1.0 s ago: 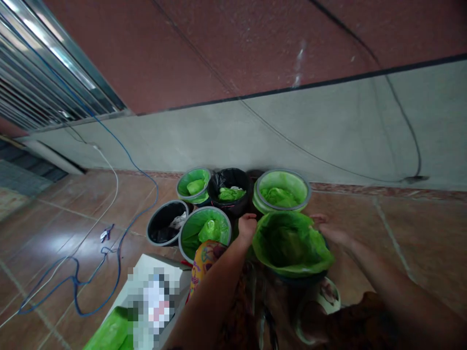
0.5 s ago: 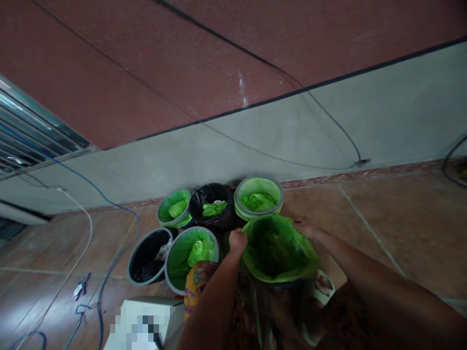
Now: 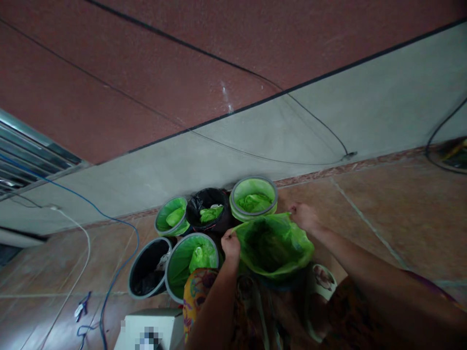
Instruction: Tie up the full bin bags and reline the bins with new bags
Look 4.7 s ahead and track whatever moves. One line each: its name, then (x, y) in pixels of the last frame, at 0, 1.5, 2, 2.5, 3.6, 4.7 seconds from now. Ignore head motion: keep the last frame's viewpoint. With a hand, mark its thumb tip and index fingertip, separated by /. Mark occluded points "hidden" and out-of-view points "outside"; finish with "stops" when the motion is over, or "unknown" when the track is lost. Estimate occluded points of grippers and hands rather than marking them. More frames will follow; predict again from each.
full green drawstring bin bag: (274, 245) (272, 238) (273, 239) (271, 239) (268, 241) (271, 236)
left hand: (234, 233)/(238, 229) (231, 239)/(235, 241) unknown
right hand: (293, 215)/(289, 214) (301, 219)/(305, 226) (301, 216)/(305, 216) (299, 210)/(298, 215) unknown

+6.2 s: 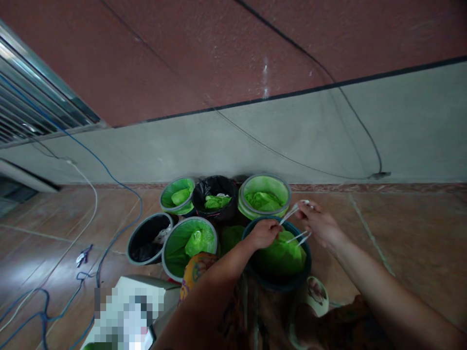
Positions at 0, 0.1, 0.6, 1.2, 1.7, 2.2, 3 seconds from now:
left hand: (279, 229)/(283, 235) (274, 225)/(279, 230) (290, 258)/(293, 264) (276, 229)/(280, 239) (277, 238)/(280, 239) (279, 236)/(284, 238) (275, 226)/(279, 227)
right hand: (295, 201)/(297, 208) (292, 203)/(294, 204) (282, 201)/(280, 204) (277, 231)/(281, 236) (281, 234)/(283, 241) (280, 237)/(278, 235) (282, 228)/(279, 230)

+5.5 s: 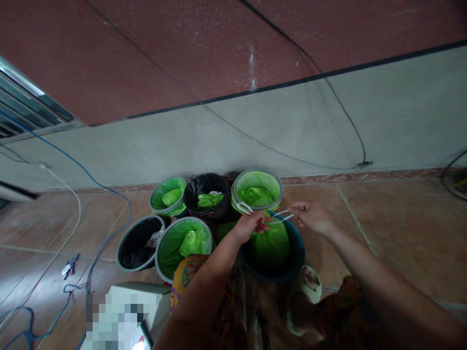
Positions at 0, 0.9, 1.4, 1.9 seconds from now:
left hand: (265, 210)/(262, 223) (271, 224)/(276, 228) (269, 224)/(270, 223) (270, 230)/(268, 227)
right hand: (285, 207)/(288, 214) (279, 229)/(267, 225) (274, 223)/(272, 227) (274, 228)/(276, 233)

